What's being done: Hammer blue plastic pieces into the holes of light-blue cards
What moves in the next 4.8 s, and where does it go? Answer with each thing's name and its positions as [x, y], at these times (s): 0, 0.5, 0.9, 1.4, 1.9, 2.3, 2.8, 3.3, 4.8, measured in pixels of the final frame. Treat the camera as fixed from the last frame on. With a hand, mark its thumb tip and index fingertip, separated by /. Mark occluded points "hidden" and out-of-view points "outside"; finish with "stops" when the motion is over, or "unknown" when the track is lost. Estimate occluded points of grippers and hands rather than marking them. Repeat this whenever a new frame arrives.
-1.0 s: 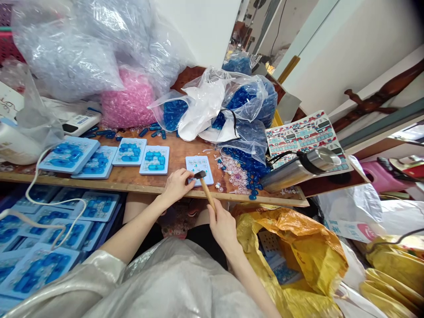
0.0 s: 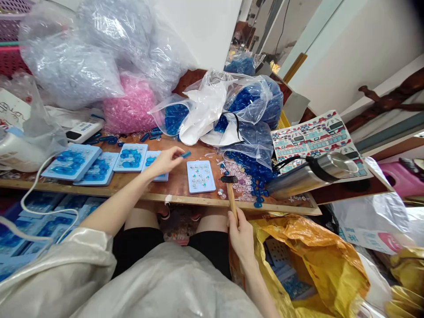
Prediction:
wooden-handled hammer: [232, 200] [223, 199] [213, 179] [231, 199] [230, 202] [228, 199] [227, 198] [217, 197] [236, 203]
oblong blue plastic piece: [186, 155] [198, 170] stops
oblong blue plastic piece: hidden hidden hidden hidden [160, 139] [204, 183] stops
left hand: [182, 158]/[184, 154] [195, 171]/[198, 170] [195, 172]/[196, 170] [161, 141]/[162, 138] [160, 144]/[160, 140] [201, 187]/[202, 185] [199, 187]/[200, 183] [189, 182]/[189, 178] [194, 175]/[194, 174]
right hand: [231, 213]/[230, 207] [223, 213]/[222, 207] [215, 192]/[214, 187] [230, 214]/[229, 207] [230, 214]/[228, 208] [229, 215]/[227, 207] [228, 215]/[227, 206] [219, 212]/[218, 203] [235, 219]/[230, 214]

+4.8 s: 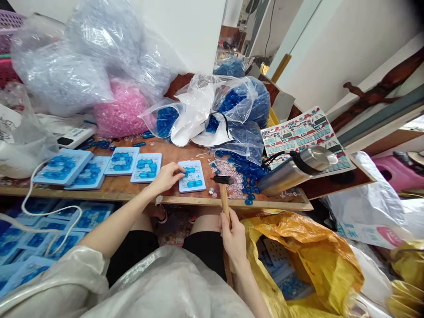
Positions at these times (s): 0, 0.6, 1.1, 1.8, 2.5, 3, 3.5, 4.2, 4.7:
wooden-handled hammer: [225, 201] [197, 188] [198, 187] [226, 189] [226, 183] [225, 184] [225, 183] [216, 187] [211, 188]
small blue plastic pieces: hidden hidden hidden [213, 125] [193, 144] [177, 160] [182, 158] [196, 172] [182, 173]
left hand: [184, 175]/[184, 174] [182, 176]/[184, 174] [181, 177]/[183, 175] [214, 129]/[216, 128] [197, 144]/[199, 141] [176, 164]/[179, 159] [186, 164]/[186, 158] [202, 178]/[199, 174] [181, 176]/[183, 171]
right hand: [222, 216]/[219, 212] [202, 200]/[201, 195] [202, 200]/[201, 196] [224, 191]/[219, 189] [223, 189]/[220, 184] [223, 188]/[219, 184] [222, 187]/[218, 184] [216, 200]/[215, 193] [212, 200]/[211, 194]

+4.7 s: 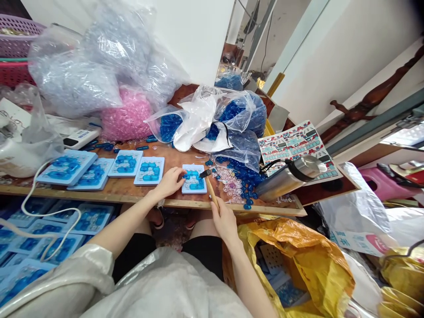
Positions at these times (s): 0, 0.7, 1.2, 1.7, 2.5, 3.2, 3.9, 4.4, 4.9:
wooden-handled hammer: [212, 192] [210, 194] [203, 190] [206, 184] [224, 191] [215, 187] stops
light-blue card with blue pieces: [194, 178] [194, 178] [194, 178] [194, 178] [194, 176] [172, 173] stops
left hand: [183, 179]/[186, 175] [185, 178]/[187, 176] [184, 177]/[188, 177] [185, 171]/[188, 166] [205, 180]/[204, 169] [153, 190]/[155, 181] [155, 190]/[158, 183] [156, 189]/[158, 181] [160, 189]/[160, 176]
right hand: [213, 204]/[212, 198] [211, 205]/[211, 200] [205, 202]/[205, 196] [206, 198]/[206, 192] [220, 198]/[219, 194] [188, 191]/[186, 189] [187, 189]/[186, 187] [188, 191]/[187, 188] [193, 189]/[195, 184]

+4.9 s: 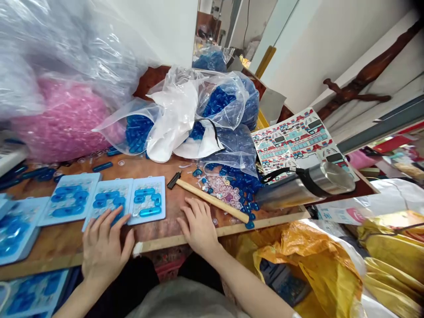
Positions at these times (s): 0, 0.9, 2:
left hand: [131, 230]/[129, 213] [137, 224]/[136, 199] [129, 231]/[133, 209]
right hand: [179, 219]/[181, 209] [175, 224]/[172, 208] [177, 225]/[170, 210]

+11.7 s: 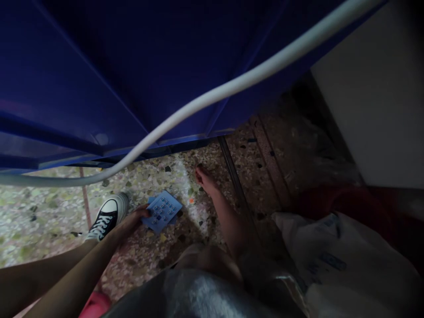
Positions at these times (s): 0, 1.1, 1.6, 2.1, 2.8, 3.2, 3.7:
light-blue card with empty holes: [162, 211] [205, 202] outside hidden hidden hidden hidden
left hand: [150, 216]/[157, 210] [192, 203]/[195, 198] outside/[203, 288] unknown

